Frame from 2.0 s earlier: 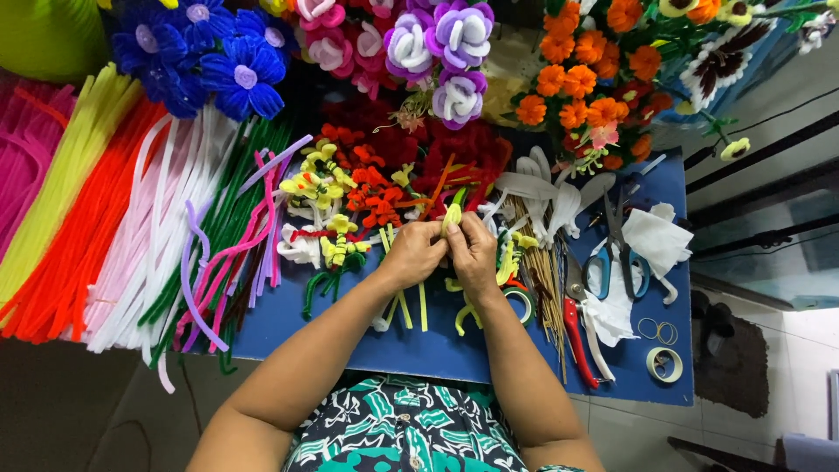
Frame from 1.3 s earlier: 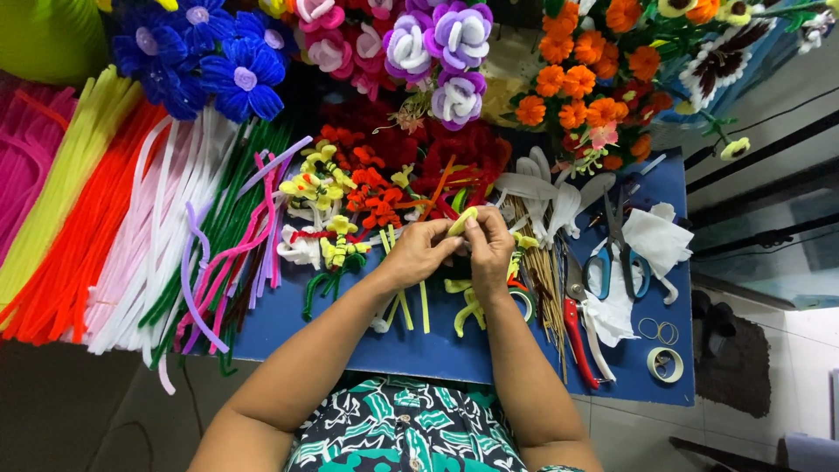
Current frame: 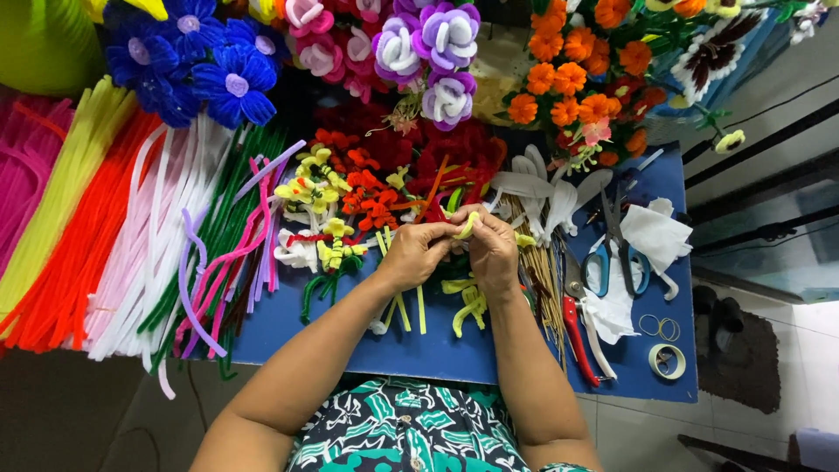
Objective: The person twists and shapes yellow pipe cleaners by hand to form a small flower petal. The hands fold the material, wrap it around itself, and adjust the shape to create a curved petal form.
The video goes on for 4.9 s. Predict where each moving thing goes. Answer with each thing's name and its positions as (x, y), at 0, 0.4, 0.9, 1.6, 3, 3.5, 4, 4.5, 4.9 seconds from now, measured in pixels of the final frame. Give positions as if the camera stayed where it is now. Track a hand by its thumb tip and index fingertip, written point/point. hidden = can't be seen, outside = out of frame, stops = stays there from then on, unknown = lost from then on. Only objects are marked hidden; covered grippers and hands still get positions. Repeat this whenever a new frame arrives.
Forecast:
left hand: (453, 238)/(465, 230) (452, 241)/(466, 234) (446, 234)/(460, 226) (452, 231)/(462, 232) (464, 233)/(460, 258) (462, 236)/(465, 252) (461, 235)/(464, 251) (462, 234)/(456, 257) (464, 238)/(461, 259)
right hand: (473, 216)/(457, 230) (474, 215)/(456, 232) (474, 210)/(453, 216) (483, 213)/(475, 195) (465, 220)/(454, 209) (467, 221)/(456, 215) (471, 223)/(458, 213) (462, 226)/(449, 217) (471, 223)/(456, 215)

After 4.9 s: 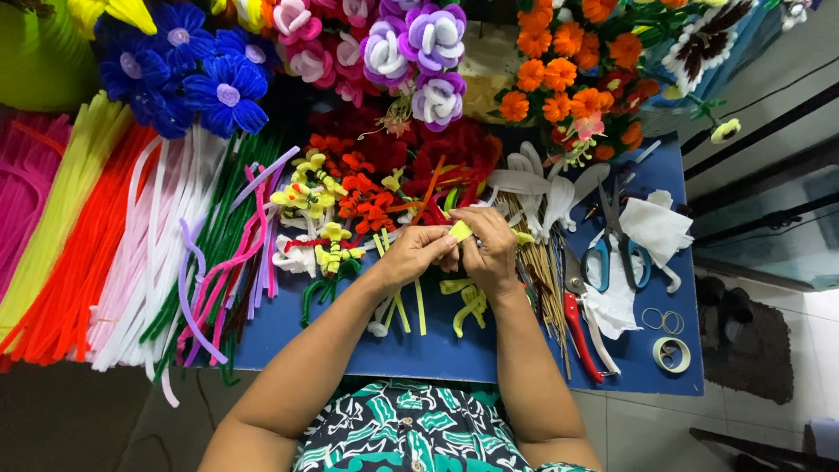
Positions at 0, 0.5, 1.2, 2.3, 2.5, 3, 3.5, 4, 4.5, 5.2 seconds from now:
yellow pipe cleaner petal: (460, 231) (463, 233) (465, 226) (462, 226) (465, 227) (467, 221) (476, 222) (487, 218) (486, 216) (497, 221)
left hand: (459, 237)/(457, 259) (462, 239)/(464, 259) (460, 238)/(464, 251) (455, 239)/(465, 238) (460, 241)/(466, 240) (451, 231)/(459, 230) (451, 231)/(458, 231) (444, 222)/(450, 216) (437, 220)/(434, 188) (437, 222)/(442, 207)
right hand: (466, 222)/(450, 215) (465, 223)/(447, 216) (468, 216)/(460, 197) (473, 219)/(464, 231) (476, 216)/(469, 227) (491, 211)/(479, 215) (492, 208)/(484, 217) (506, 203)/(494, 211) (506, 200)/(497, 208) (507, 202)/(498, 204)

